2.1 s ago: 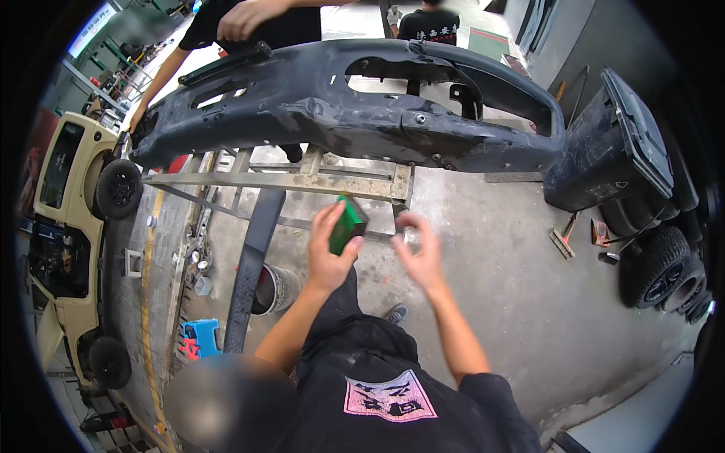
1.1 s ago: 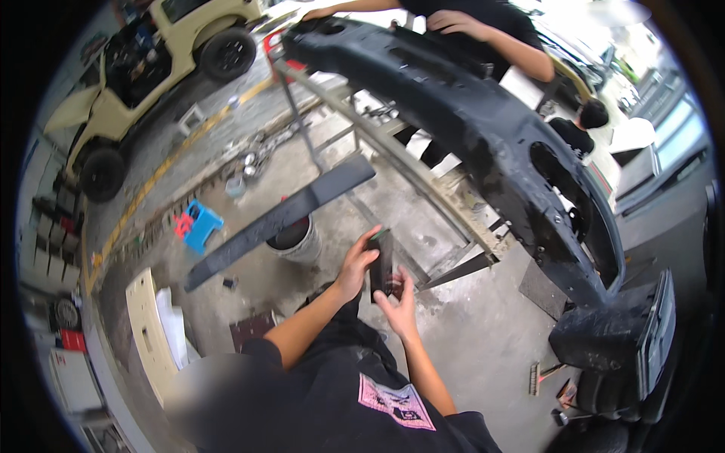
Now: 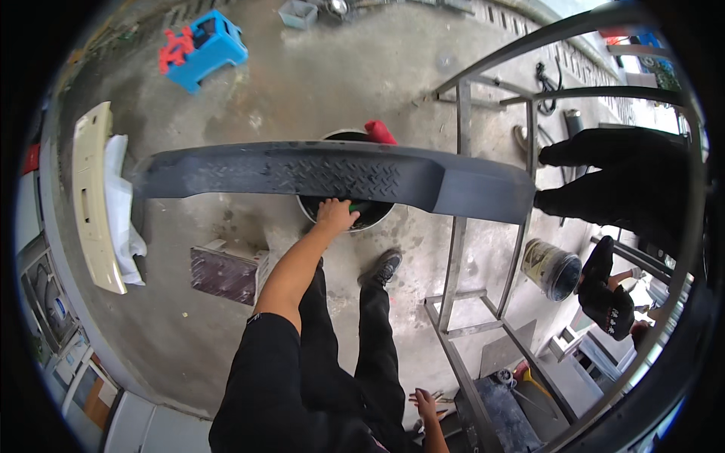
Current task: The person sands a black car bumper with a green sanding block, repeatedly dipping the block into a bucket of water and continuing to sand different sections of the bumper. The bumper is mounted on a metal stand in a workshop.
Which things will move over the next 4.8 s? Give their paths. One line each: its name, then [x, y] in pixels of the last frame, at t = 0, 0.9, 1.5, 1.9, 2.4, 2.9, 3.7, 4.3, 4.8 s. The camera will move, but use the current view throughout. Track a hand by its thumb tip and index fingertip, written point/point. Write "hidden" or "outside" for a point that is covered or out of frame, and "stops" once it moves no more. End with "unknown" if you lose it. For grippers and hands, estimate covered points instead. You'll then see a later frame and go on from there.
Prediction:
green sanding block with dark sandpaper: [353, 210] [355, 225] [342, 270] [426, 310] [462, 423] outside outside outside outside
left hand: [357, 221]/[347, 206] [348, 209]/[356, 211] [352, 249]/[354, 266] [443, 306]/[436, 308] [476, 426]/[473, 418] outside outside outside outside
right hand: [417, 391]/[414, 388] [407, 384]/[401, 383] [380, 376]/[379, 368] [403, 411]/[405, 397] outside outside outside outside/[569, 451] outside

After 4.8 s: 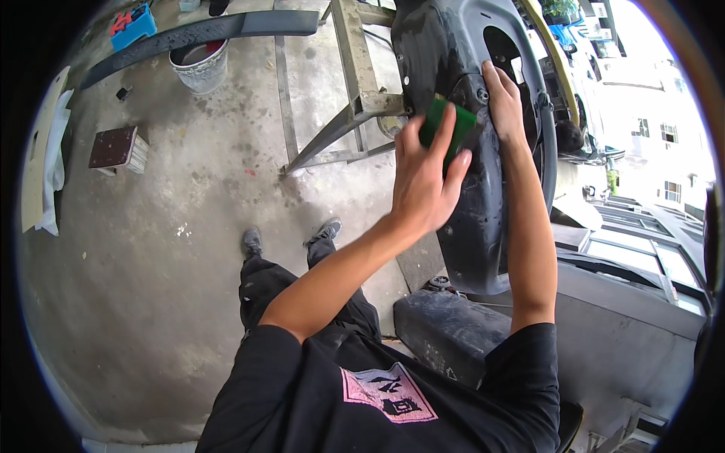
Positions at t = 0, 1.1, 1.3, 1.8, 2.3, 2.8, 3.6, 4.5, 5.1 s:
green sanding block with dark sandpaper: [447, 127] [447, 119] [448, 119] [448, 149] [444, 156] [447, 133] [449, 107] [457, 167] [461, 162]
left hand: [466, 168]/[451, 115] [458, 166]/[451, 116] [459, 151]/[450, 102] [459, 171]/[453, 120] [453, 177]/[455, 127] [455, 171]/[458, 123] [461, 153]/[457, 102] [466, 196]/[462, 145] [473, 189]/[464, 133]
right hand: [487, 63]/[471, 69] [488, 73]/[478, 73] [489, 68]/[480, 66] [488, 73]/[482, 69] [487, 71]/[480, 67] [484, 73]/[478, 72] [486, 75]/[476, 70] [490, 77]/[477, 75] [489, 71]/[478, 71]

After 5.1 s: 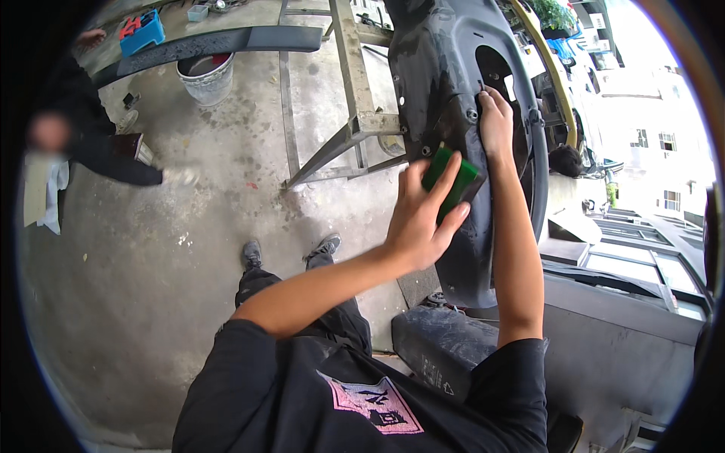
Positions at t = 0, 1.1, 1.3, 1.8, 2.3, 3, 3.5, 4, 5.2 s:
green sanding block with dark sandpaper: [452, 178] [444, 118] [444, 141] [452, 162] [440, 152] [451, 157] [449, 168] [442, 140] [427, 112]
left hand: [464, 204]/[454, 150] [461, 133]/[431, 90] [468, 164]/[439, 117] [473, 185]/[451, 135] [464, 179]/[440, 129] [471, 183]/[449, 131] [465, 195]/[446, 144] [466, 168]/[439, 118] [447, 125]/[422, 90]

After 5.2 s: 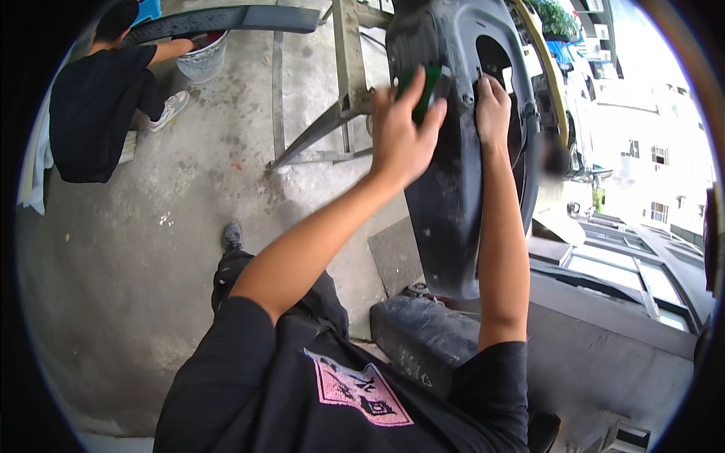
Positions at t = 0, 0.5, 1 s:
green sanding block with dark sandpaper: [421, 94] [434, 142] [434, 138]
left hand: [441, 109]/[418, 72] [453, 166]/[437, 117] [453, 164]/[441, 113]

